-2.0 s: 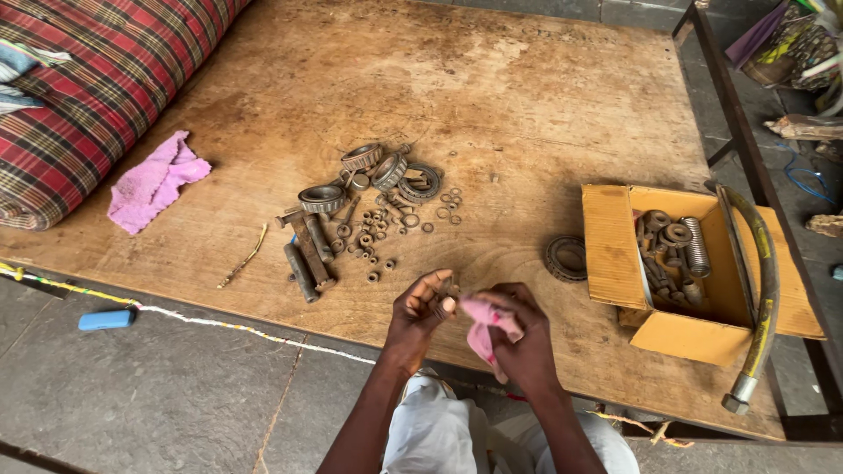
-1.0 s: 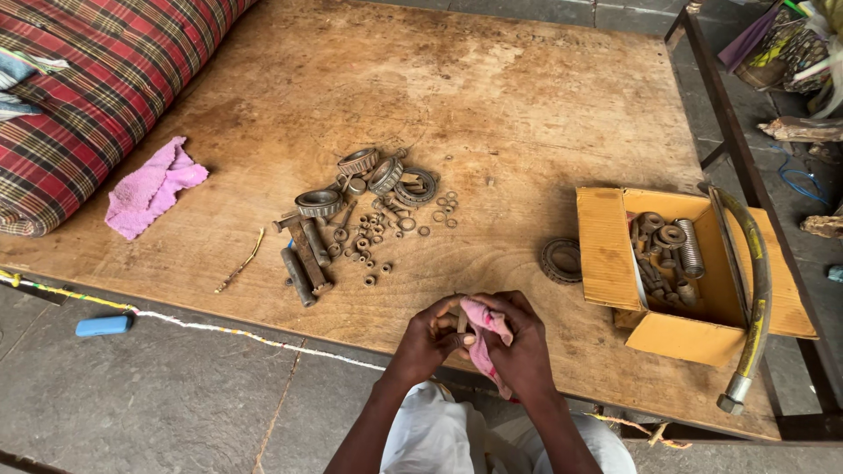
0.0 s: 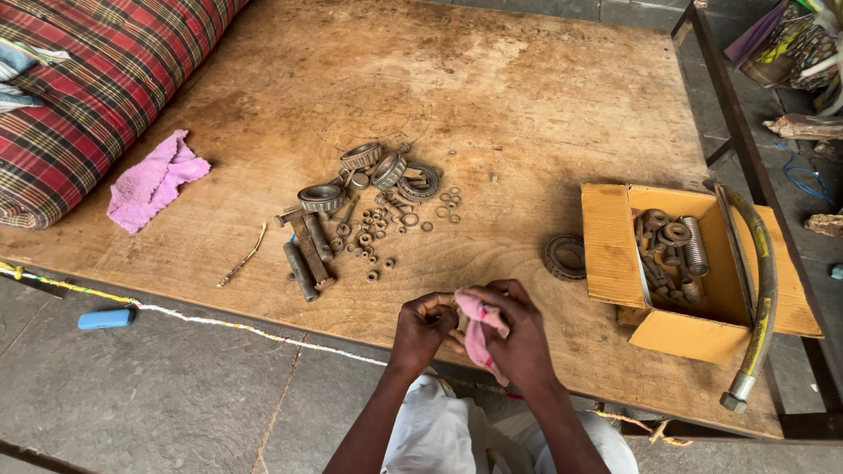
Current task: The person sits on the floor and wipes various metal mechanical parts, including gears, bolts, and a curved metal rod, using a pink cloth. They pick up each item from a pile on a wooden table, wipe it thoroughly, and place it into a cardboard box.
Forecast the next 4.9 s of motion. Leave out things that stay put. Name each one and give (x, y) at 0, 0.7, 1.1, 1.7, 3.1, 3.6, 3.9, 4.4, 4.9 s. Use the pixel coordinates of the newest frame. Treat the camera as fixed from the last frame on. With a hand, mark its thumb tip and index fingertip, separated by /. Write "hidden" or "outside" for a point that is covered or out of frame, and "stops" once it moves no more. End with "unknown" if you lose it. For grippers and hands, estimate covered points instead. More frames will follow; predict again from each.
pink cloth with red stripes: (479, 328) (464, 341) (480, 335) (497, 354) (546, 314) (502, 298) (490, 312) (497, 321) (507, 316)
small dark metal bolt: (445, 317) (448, 314) (449, 313) (482, 319) hidden hidden hidden hidden hidden
rusty hex-head bolt: (396, 201) (396, 201) (396, 201) (396, 201) (396, 201) (396, 201) (396, 201) (405, 216) (416, 234)
left hand: (455, 313)/(464, 304) (444, 310)/(450, 327) (442, 311)/(456, 307) (475, 331)/(494, 323) (547, 307)/(552, 303) (505, 289)/(500, 263) (472, 304)/(479, 270) (382, 208)/(385, 202) (416, 239)/(420, 228)
right hand: (487, 322)/(468, 291) (471, 339)/(456, 307) (486, 335)/(476, 306) (515, 316)/(507, 311) (676, 257)/(677, 241) (511, 301)/(507, 281) (492, 304)/(491, 294) (499, 307)/(498, 304) (510, 306)/(515, 290)

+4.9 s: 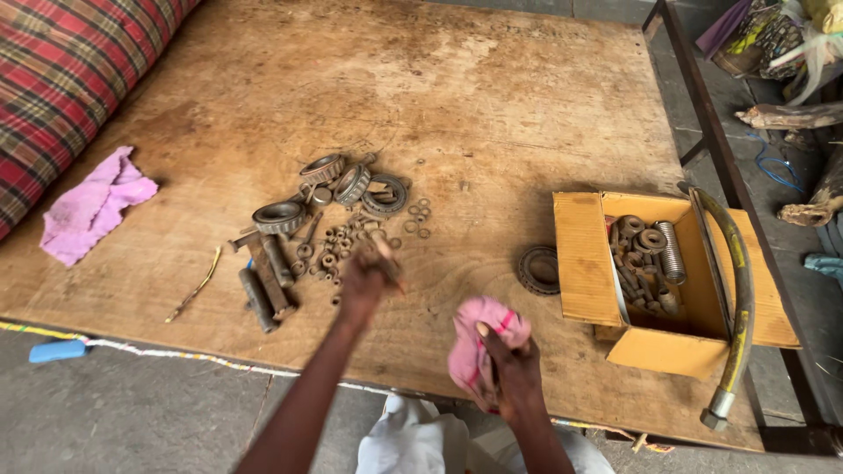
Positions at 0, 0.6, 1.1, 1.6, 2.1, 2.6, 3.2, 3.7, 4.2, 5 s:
pink cloth with red stripes: (481, 341) (444, 362) (453, 364) (469, 344) (469, 346) (472, 356) (469, 340) (463, 330) (453, 321) (448, 352)
rusty hex-head bolt: (383, 253) (432, 326) (433, 321) (433, 317) (440, 315) (438, 314) (435, 320) (440, 318) (430, 310) (404, 314)
left hand: (383, 259)/(388, 246) (430, 355)/(439, 331) (431, 343)/(435, 325) (425, 339)/(436, 322) (429, 338)/(434, 312) (432, 340)/(439, 321) (434, 336)/(440, 326) (440, 333)/(445, 313) (427, 325)/(428, 304) (414, 318)/(417, 310)
right hand: (483, 330)/(489, 312) (451, 372)/(443, 349) (455, 367)/(454, 335) (471, 349)/(466, 322) (471, 348)/(466, 313) (471, 349)/(461, 317) (468, 344)/(469, 298) (455, 337)/(459, 294) (452, 331)/(455, 294) (444, 353)/(439, 316)

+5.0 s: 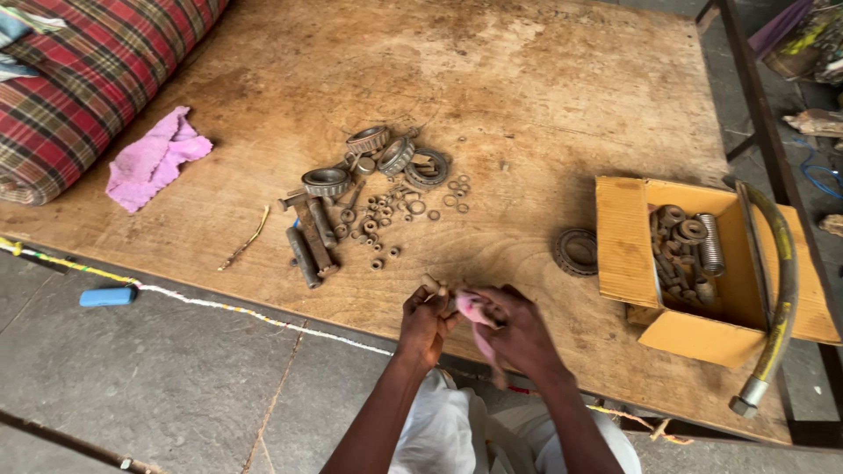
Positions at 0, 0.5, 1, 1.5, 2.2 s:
pink cloth with red stripes: (479, 324) (477, 314) (485, 303) stops
rusty hex-head bolt: (436, 288) (450, 285) (458, 291) (453, 292) (449, 287)
right hand: (476, 325)/(473, 289) (476, 307)/(478, 283) (487, 299)/(489, 279) (480, 299)/(480, 275) (489, 301)/(489, 273)

